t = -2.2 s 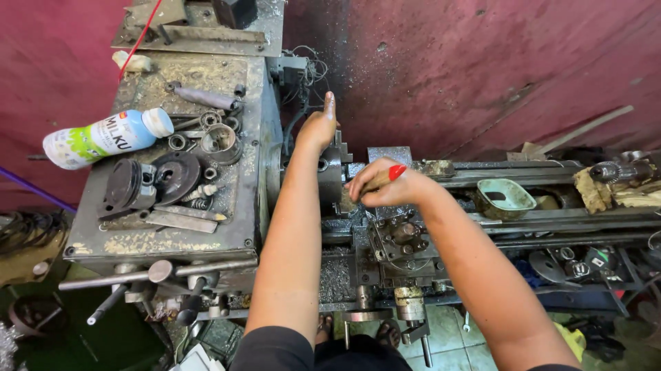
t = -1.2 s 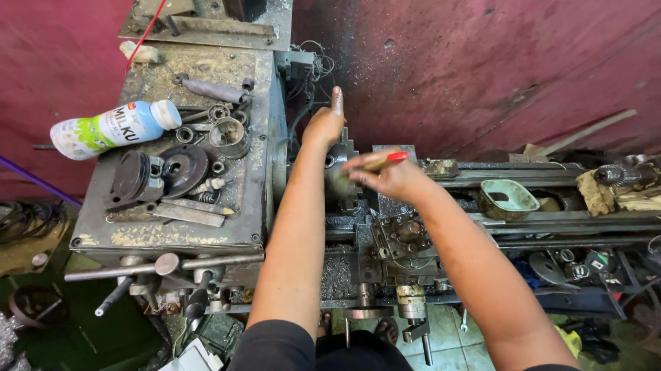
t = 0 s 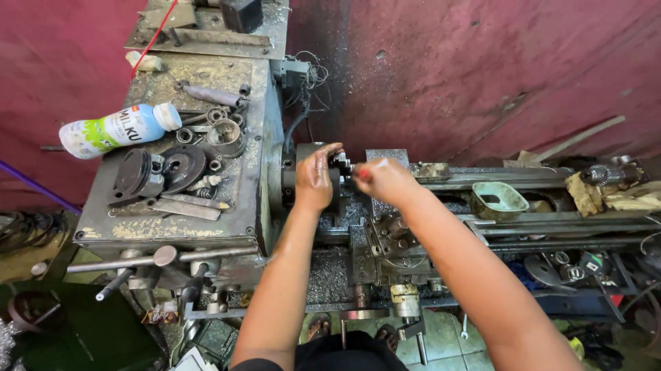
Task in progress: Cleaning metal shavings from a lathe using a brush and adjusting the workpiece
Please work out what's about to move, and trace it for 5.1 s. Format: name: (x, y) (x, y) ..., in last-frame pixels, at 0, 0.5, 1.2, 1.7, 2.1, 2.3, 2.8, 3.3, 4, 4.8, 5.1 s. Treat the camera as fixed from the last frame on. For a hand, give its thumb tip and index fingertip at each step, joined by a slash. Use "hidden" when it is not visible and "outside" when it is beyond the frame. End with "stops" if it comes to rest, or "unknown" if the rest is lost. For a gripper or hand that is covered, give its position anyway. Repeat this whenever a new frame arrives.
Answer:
wooden brush with red tip: (362, 173) (386, 152) (372, 170) (327, 171) (328, 159) (323, 150) (323, 193) (342, 181) (378, 146) (327, 146) (362, 118)
left hand: (318, 153)/(342, 146) (333, 206)/(343, 181) (356, 208)/(308, 181) (349, 199)/(298, 184) (349, 198)/(300, 185) (348, 196)/(297, 183) (344, 197)/(289, 186) (353, 200)/(289, 184) (339, 193)/(291, 175) (338, 228)/(324, 220) (358, 200)/(344, 175)
right hand: (355, 181)/(358, 179) (363, 153)/(364, 147) (361, 183)/(355, 175) (320, 186)/(318, 181) (313, 169)/(309, 163) (308, 162)/(311, 157) (311, 200)/(314, 198) (326, 191)/(320, 187) (368, 152)/(366, 143) (315, 155)/(312, 148) (350, 120)/(346, 112)

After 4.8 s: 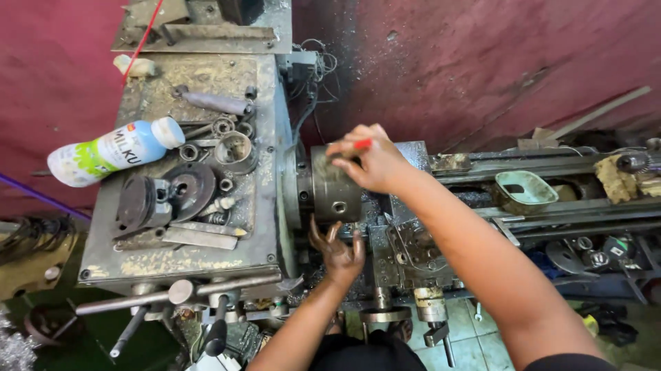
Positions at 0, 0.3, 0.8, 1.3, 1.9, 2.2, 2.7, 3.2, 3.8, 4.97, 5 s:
wooden brush with red tip: (347, 151) (382, 115) (393, 115) (395, 119) (380, 142) (386, 131) (385, 128) (374, 151) (355, 205) (354, 128) (359, 128)
left hand: (357, 233)/(343, 226) (381, 207)/(366, 182) (360, 179)/(350, 139) (360, 181)/(352, 145) (360, 179)/(355, 149) (362, 180)/(354, 148) (363, 182)/(355, 148) (362, 219)/(357, 204) (356, 237)/(357, 228) stops
right hand: (334, 163)/(329, 154) (369, 118)/(364, 110) (380, 124)/(375, 123) (382, 124)/(390, 130) (371, 154)/(374, 156) (379, 142)/(383, 148) (375, 143)/(383, 149) (349, 162)/(346, 154) (347, 218)/(351, 215) (341, 135)/(338, 129) (345, 131)/(341, 125)

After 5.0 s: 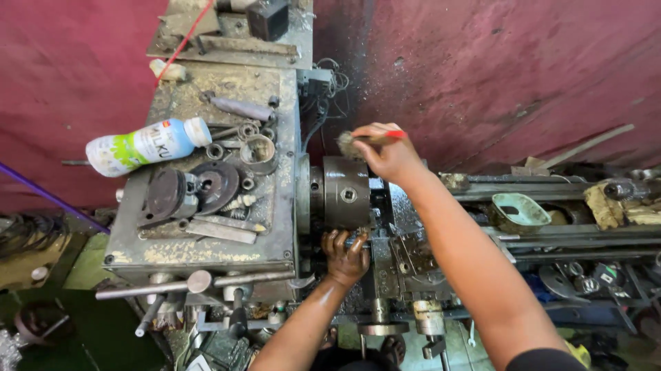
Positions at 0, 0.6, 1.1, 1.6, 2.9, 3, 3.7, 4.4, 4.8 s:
wooden brush with red tip: (371, 140) (387, 161) (397, 150) (382, 154) (393, 164) (384, 181) (367, 176) (365, 148) (361, 148)
left hand: (360, 246)/(364, 236) (363, 251)/(366, 236) (362, 252)/(365, 235) (364, 249)/(360, 228) (372, 229)/(367, 229) (374, 241)/(370, 236) (373, 248)/(375, 235) (406, 221)/(413, 214) (403, 234)/(412, 227)
right hand: (357, 142)/(354, 137) (373, 165)/(372, 159) (378, 142)/(377, 137) (367, 154)/(366, 147) (369, 170)/(368, 167) (362, 196)/(357, 194) (344, 182)/(342, 177) (350, 155)/(348, 148) (348, 154)/(348, 145)

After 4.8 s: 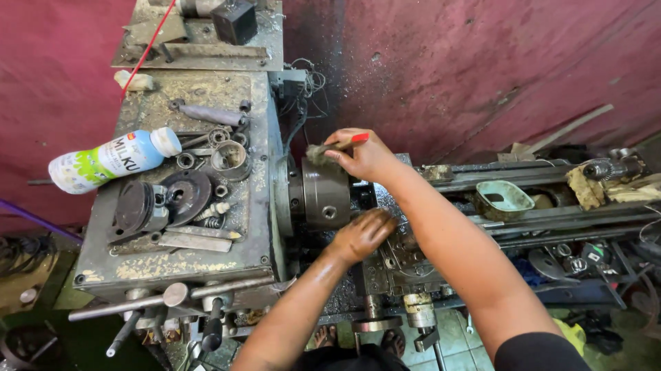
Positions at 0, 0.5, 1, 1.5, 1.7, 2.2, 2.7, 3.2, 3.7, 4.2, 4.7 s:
wooden brush with red tip: (338, 147) (351, 135) (340, 148) (335, 147) (344, 141) (348, 152) (346, 132) (347, 133) (321, 174) (342, 140) (362, 124)
left hand: (387, 231)/(396, 223) (358, 179)/(341, 156) (355, 185)/(343, 178) (357, 235)/(353, 234) (353, 246)/(350, 243) (373, 230)/(371, 221) (364, 184)/(341, 153) (356, 178)/(345, 167) (359, 239)/(355, 231) (358, 257)/(354, 239) (364, 172)/(338, 141)
right hand: (325, 154)/(325, 146) (338, 140)/(336, 134) (326, 159)/(324, 153) (325, 153)/(325, 148) (334, 148)/(335, 141) (329, 165)/(328, 157) (337, 138)/(335, 131) (333, 137)/(332, 131) (309, 188)/(315, 184) (332, 144)/(329, 138) (350, 125)/(349, 120)

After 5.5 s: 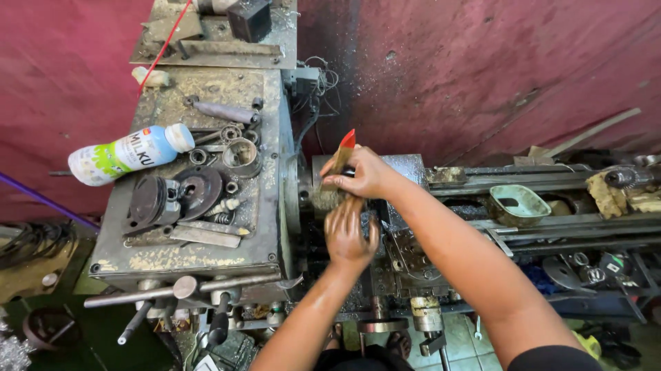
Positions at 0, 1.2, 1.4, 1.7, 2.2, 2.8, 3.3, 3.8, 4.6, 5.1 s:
wooden brush with red tip: (336, 169) (357, 189) (377, 153) (385, 136) (392, 139) (388, 139) (357, 177) (354, 144) (376, 180) (393, 144)
left hand: (370, 218)/(363, 198) (345, 230)/(337, 217) (350, 179)/(344, 155) (340, 130)/(346, 132) (346, 126)/(352, 149) (358, 163)/(359, 157) (362, 225)/(365, 213) (362, 236)/(366, 223) (319, 181)/(329, 169) (350, 134)/(349, 142)
right hand: (324, 180)/(323, 175) (343, 209)/(357, 199) (367, 165)/(375, 161) (367, 139)/(368, 135) (380, 135)/(387, 132) (375, 136)/(381, 135) (340, 186)/(336, 181) (341, 147)/(342, 139) (363, 196)/(359, 197) (384, 145)/(380, 144)

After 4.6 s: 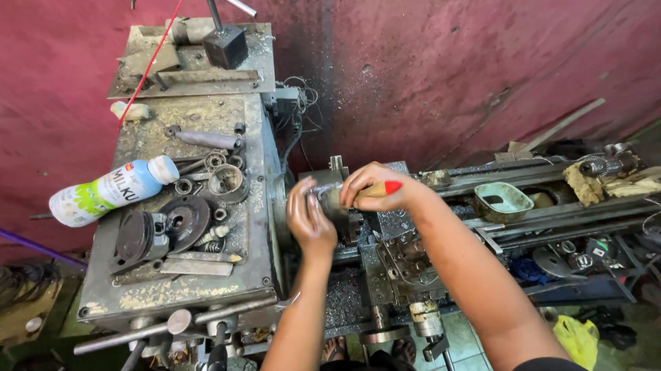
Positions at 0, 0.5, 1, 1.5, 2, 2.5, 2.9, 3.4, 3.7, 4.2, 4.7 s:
wooden brush with red tip: (362, 193) (375, 155) (369, 174) (367, 175) (370, 155) (365, 179) (378, 146) (364, 169) (361, 185) (331, 227) (334, 225)
left hand: (306, 199)/(315, 185) (332, 149)/(332, 156) (323, 137)/(328, 160) (323, 134)/(328, 159) (327, 136)/(332, 161) (328, 149)/(330, 159) (334, 160)/(338, 162) (349, 226)/(347, 212) (349, 252)/(351, 238) (364, 251)/(359, 245) (358, 223)/(359, 229)
right hand: (350, 209)/(347, 211) (367, 157)/(362, 156) (359, 182)/(359, 183) (359, 184)/(354, 184) (360, 157)/(354, 154) (360, 184)/(369, 182) (371, 146)/(369, 146) (351, 172)/(356, 171) (354, 192)/(368, 189) (324, 245)/(320, 236) (319, 236)/(324, 235)

